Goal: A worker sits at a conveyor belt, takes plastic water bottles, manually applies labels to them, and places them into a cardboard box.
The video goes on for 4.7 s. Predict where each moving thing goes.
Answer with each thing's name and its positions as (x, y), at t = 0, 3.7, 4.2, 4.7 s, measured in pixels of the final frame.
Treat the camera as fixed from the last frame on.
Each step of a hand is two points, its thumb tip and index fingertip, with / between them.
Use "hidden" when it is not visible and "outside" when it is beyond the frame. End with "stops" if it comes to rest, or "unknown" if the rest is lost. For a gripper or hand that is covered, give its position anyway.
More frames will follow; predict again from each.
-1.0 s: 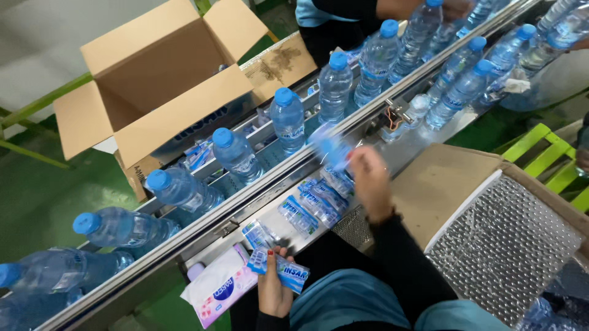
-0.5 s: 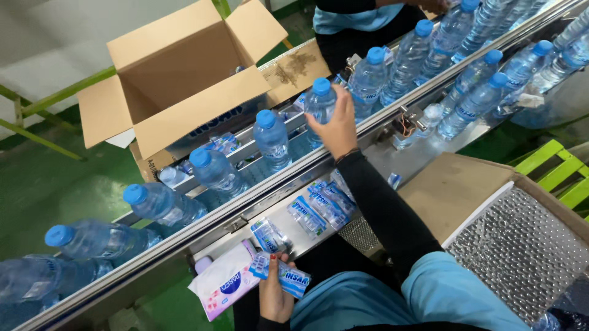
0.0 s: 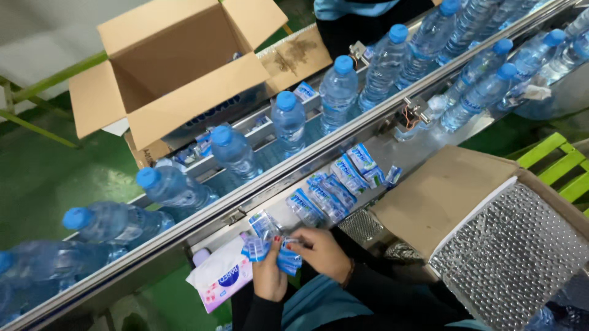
bunch of blue bottle labels: (273, 255) (284, 263) (271, 265) (279, 271)
left hand: (279, 245)/(276, 242) (292, 257)/(286, 246) (278, 263)/(272, 249) (280, 264)/(276, 253)

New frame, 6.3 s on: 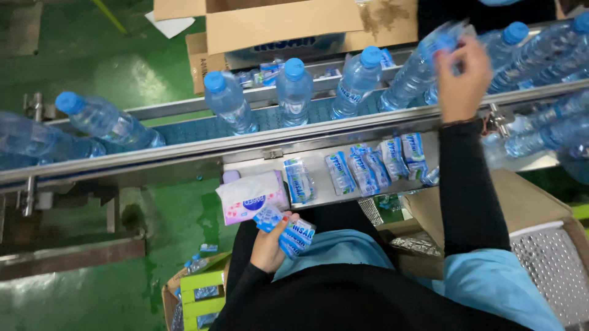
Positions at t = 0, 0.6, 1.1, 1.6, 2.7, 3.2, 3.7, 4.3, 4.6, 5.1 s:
bunch of blue bottle labels: (287, 230) (282, 216) (114, 172) (85, 145) (295, 199) (289, 197) (297, 194) (301, 198) (291, 197) (294, 197)
blue label sleeve: (444, 42) (252, 107) (252, 107) (252, 107) (252, 107) hidden hidden hidden hidden hidden
blue label sleeve: hidden hidden hidden hidden (327, 173) (410, 78) (295, 112) stops
blue label sleeve: hidden hidden hidden hidden hidden hidden (324, 172) (443, 75) (391, 98) (391, 98)
left hand: (286, 223)/(289, 216) (293, 209)/(286, 203) (150, 147)/(96, 159) (108, 125)/(67, 141) (306, 187)/(302, 177) (286, 187)/(291, 182) (307, 182)/(305, 178) (300, 186)/(308, 183) (299, 188)/(295, 183) (293, 191)/(299, 181)
right hand: (443, 55)/(450, 71) (311, 206)/(310, 196) unknown

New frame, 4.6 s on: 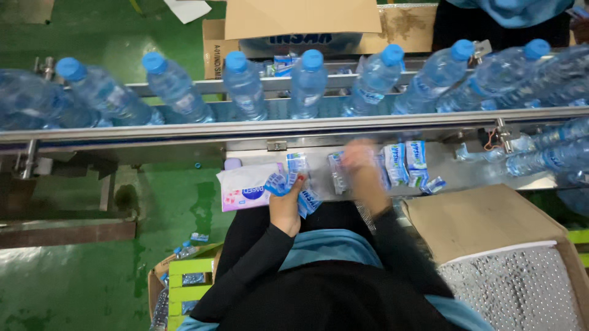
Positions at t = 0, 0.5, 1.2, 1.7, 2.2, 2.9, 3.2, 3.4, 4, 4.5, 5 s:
bunch of blue bottle labels: (294, 191) (296, 192) (305, 197) (311, 194) (363, 115) (321, 127) (311, 185) (313, 190) (312, 192) (307, 182) (247, 66)
water bottle with blue cap: hidden hidden hidden hidden hidden (432, 88) (432, 88) (432, 88) (432, 88) (432, 88) (312, 87)
blue label sleeve: hidden outside (469, 81) (415, 88) hidden hidden hidden hidden hidden hidden hidden
blue label sleeve: hidden hidden hidden (337, 189) (582, 46) (449, 82) hidden hidden hidden hidden hidden
blue label sleeve: hidden hidden hidden hidden hidden hidden hidden hidden hidden (341, 188) (326, 181)
left hand: (303, 184)/(299, 178) (296, 186)/(303, 177) (305, 189)/(309, 181) (326, 183)/(322, 179) (384, 132)/(342, 87) (337, 137)/(310, 109) (319, 173)/(320, 167) (323, 180)/(319, 178) (316, 179)/(314, 177) (315, 168)/(306, 167) (283, 74)/(259, 58)
right hand: (346, 165)/(355, 156) outside (450, 79)/(526, 59) (361, 192)/(359, 185) outside/(582, 54) (436, 88)/(498, 61) (371, 152)/(408, 121) (321, 203)/(327, 176) (329, 198)/(329, 189) (337, 188)/(337, 185) (348, 181)/(344, 186)

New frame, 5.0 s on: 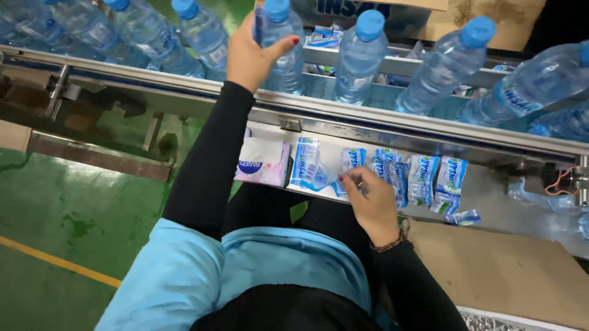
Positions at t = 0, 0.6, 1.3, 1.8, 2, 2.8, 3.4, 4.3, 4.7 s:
bunch of blue bottle labels: (260, 26) (113, 4) (147, 146) (280, 165) (286, 167) (257, 151) (210, 141) (247, 147) (232, 149)
water bottle with blue cap: (282, 48) outside (37, 79) outside outside hidden hidden hidden hidden
blue label sleeve: (322, 177) (431, 89) hidden hidden hidden hidden hidden hidden hidden
blue label sleeve: hidden hidden hidden hidden hidden (292, 155) (284, 24) (258, 67) (258, 67)
blue label sleeve: hidden hidden hidden hidden hidden hidden hidden (201, 115) outside
left hand: (299, 43)/(277, 19) (176, 7)/outside (202, 177)/(194, 125) (304, 191)/(322, 164) (296, 170)/(314, 155) (274, 145)/(272, 143) (211, 133)/(219, 125) (251, 132)/(259, 133) (233, 134)/(239, 134)
right hand: (346, 183)/(341, 187) (452, 98)/(438, 114) (242, 175)/(295, 113) (554, 222)/outside outside (269, 166)/(276, 164) (269, 37)/(285, 41) (284, 130)/(278, 130) (263, 24)/(269, 20)

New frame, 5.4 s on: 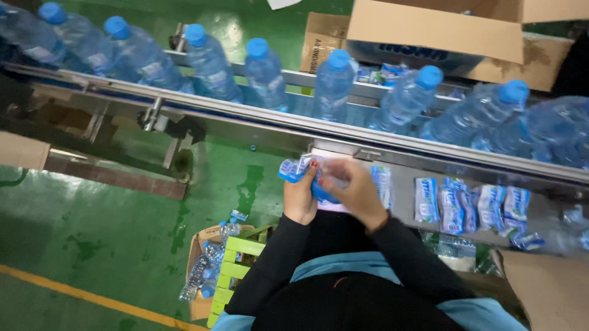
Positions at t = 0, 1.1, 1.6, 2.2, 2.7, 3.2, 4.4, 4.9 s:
bunch of blue bottle labels: (308, 177) (330, 183) (354, 196) (349, 198) (375, 209) (365, 206) (351, 217) (359, 179)
blue label sleeve: hidden hidden (526, 162) (473, 124) hidden hidden hidden hidden
blue label sleeve: hidden hidden hidden hidden (397, 219) (584, 165) hidden hidden
left hand: (317, 170)/(315, 164) (333, 175)/(333, 167) (357, 184)/(365, 180) (355, 188)/(353, 182) (383, 197)/(378, 192) (366, 198)/(371, 196) (360, 203)/(355, 196) (384, 192)/(364, 175)
right hand: (324, 178)/(336, 165) (364, 165)/(375, 153) (549, 164)/(538, 170) (445, 145)/(513, 136) (391, 228)/(396, 221) (585, 177)/(575, 178) (377, 230)/(379, 222) outside

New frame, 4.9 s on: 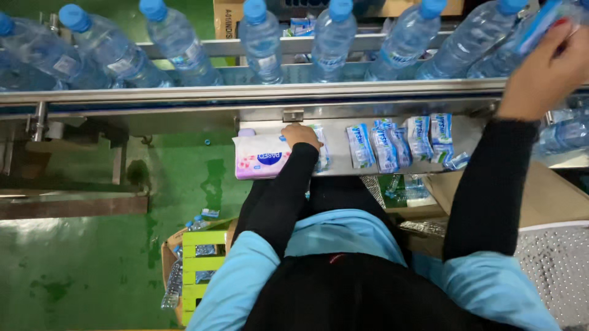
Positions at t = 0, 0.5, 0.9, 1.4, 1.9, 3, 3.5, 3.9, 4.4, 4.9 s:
bunch of blue bottle labels: (299, 140) (301, 139) (304, 132) (268, 142) (290, 156) (286, 147) (263, 160) (254, 158) (226, 146) (256, 137)
blue label sleeve: (541, 28) (430, 43) (380, 56) (380, 56) hidden hidden hidden hidden hidden hidden
blue label sleeve: hidden hidden hidden hidden hidden (342, 111) outside outside (166, 13) (166, 13)
left hand: (325, 146)/(303, 134) (313, 141)/(308, 127) (312, 137)/(305, 131) (254, 128)/(275, 125) (304, 147)/(298, 139) (293, 142)/(301, 137) (263, 154)/(266, 149) (255, 151)/(255, 147) (234, 134)/(227, 132) (268, 128)/(269, 119)
right hand: (558, 29)/(542, 41) (414, 44)/(479, 5) (320, 143)/(343, 112) (272, 145)/(281, 130) (307, 156)/(310, 151) (366, 125)/(369, 123) outside (249, 14)/(252, 18) (221, 109)/(246, 71) (305, 127)/(303, 121)

